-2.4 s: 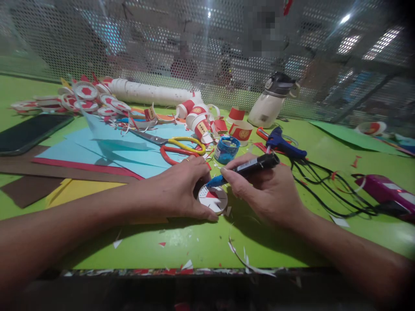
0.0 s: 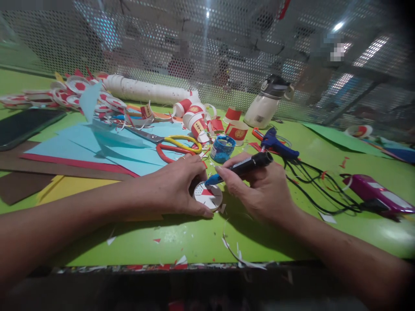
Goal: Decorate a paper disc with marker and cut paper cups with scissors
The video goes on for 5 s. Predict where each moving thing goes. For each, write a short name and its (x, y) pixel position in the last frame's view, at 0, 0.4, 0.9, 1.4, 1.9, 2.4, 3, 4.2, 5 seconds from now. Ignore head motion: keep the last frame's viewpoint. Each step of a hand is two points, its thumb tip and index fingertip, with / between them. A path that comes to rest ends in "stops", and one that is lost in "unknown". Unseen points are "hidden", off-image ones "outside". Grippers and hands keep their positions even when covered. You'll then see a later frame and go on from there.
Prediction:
black marker with blue tip: (239, 168) (251, 166) (244, 168) (243, 168) (242, 166) (248, 167) (244, 169) (251, 168) (241, 170)
right hand: (218, 172)/(223, 179) (227, 165)/(231, 173) (224, 169)/(227, 177) (223, 170)/(226, 178) (220, 170)/(225, 178) (225, 168)/(233, 184) (222, 169)/(227, 180) (226, 168)/(234, 178) (220, 172)/(224, 176)

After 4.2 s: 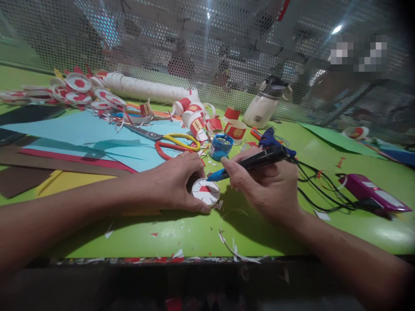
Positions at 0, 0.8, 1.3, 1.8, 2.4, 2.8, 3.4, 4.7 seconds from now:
black marker with blue tip: (246, 164) (237, 166) (236, 166) (234, 166) (235, 166) (242, 162) (287, 129) (234, 134)
left hand: (208, 209)/(201, 184) (209, 208)/(204, 185) (209, 207)/(202, 184) (208, 206)/(204, 184) (208, 205)/(211, 188) (209, 206)/(206, 185) (207, 208)/(208, 185) (208, 207)/(209, 182)
right hand: (223, 164)/(230, 174) (216, 168)/(220, 172) (216, 168)/(220, 173) (214, 168)/(219, 176) (214, 170)/(218, 176) (221, 161)/(226, 173) (273, 119)/(273, 126) (224, 127)/(228, 143)

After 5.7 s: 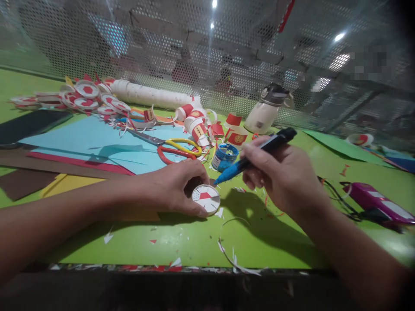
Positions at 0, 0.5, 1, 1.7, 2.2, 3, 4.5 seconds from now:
black marker with blue tip: (255, 155) (236, 171) (234, 171) (232, 171) (243, 170) (236, 172) (240, 173)
right hand: (244, 146)/(246, 158) (220, 169)/(225, 175) (218, 170)/(224, 174) (215, 169)/(225, 177) (224, 165)/(230, 175) (218, 172)/(224, 179) (223, 169)/(226, 176)

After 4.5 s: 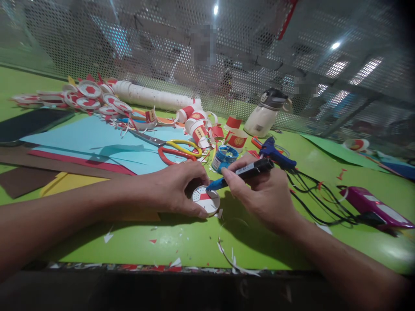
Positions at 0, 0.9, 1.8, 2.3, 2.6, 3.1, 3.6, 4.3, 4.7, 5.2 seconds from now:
black marker with blue tip: (240, 175) (237, 171) (240, 175) (236, 176) (235, 174) (249, 169) (240, 174) (237, 176) (236, 174) (260, 166)
right hand: (223, 171)/(227, 177) (218, 169)/(228, 180) (221, 174)/(227, 182) (219, 175)/(225, 184) (216, 174)/(226, 183) (227, 165)/(234, 176) (224, 168)/(230, 182) (219, 175)/(223, 183) (217, 174)/(228, 183) (238, 160)/(242, 172)

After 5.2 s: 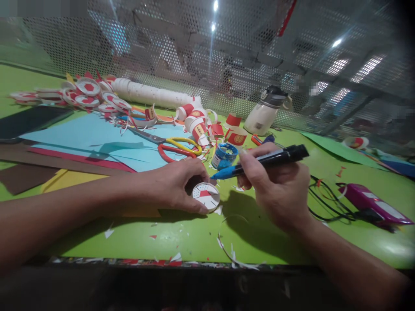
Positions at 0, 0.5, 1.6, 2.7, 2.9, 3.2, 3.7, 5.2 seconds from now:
black marker with blue tip: (259, 162) (237, 174) (262, 161) (259, 143) (278, 120) (277, 103) (262, 112) (262, 123)
left hand: (210, 211)/(204, 190) (208, 209)/(205, 190) (210, 212)/(205, 190) (201, 214)/(215, 185) (200, 213)/(215, 188) (198, 214)/(212, 188) (201, 214)/(212, 187) (204, 210)/(204, 186)
right hand: (237, 156)/(241, 168) (220, 172)/(223, 178) (240, 154)/(247, 168) (251, 143)/(243, 141) (280, 116)/(263, 122) (270, 97)/(266, 105) (257, 105)/(258, 115) (268, 112)/(254, 118)

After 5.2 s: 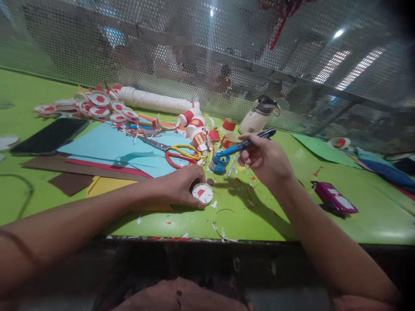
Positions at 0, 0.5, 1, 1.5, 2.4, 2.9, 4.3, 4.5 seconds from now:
black marker with blue tip: (246, 143) (241, 167) (229, 172) (228, 176) (226, 179) stops
right hand: (250, 136)/(241, 139) (235, 158)/(239, 165) (224, 171)/(224, 172) (217, 178)/(220, 179) (214, 183)/(216, 181) stops

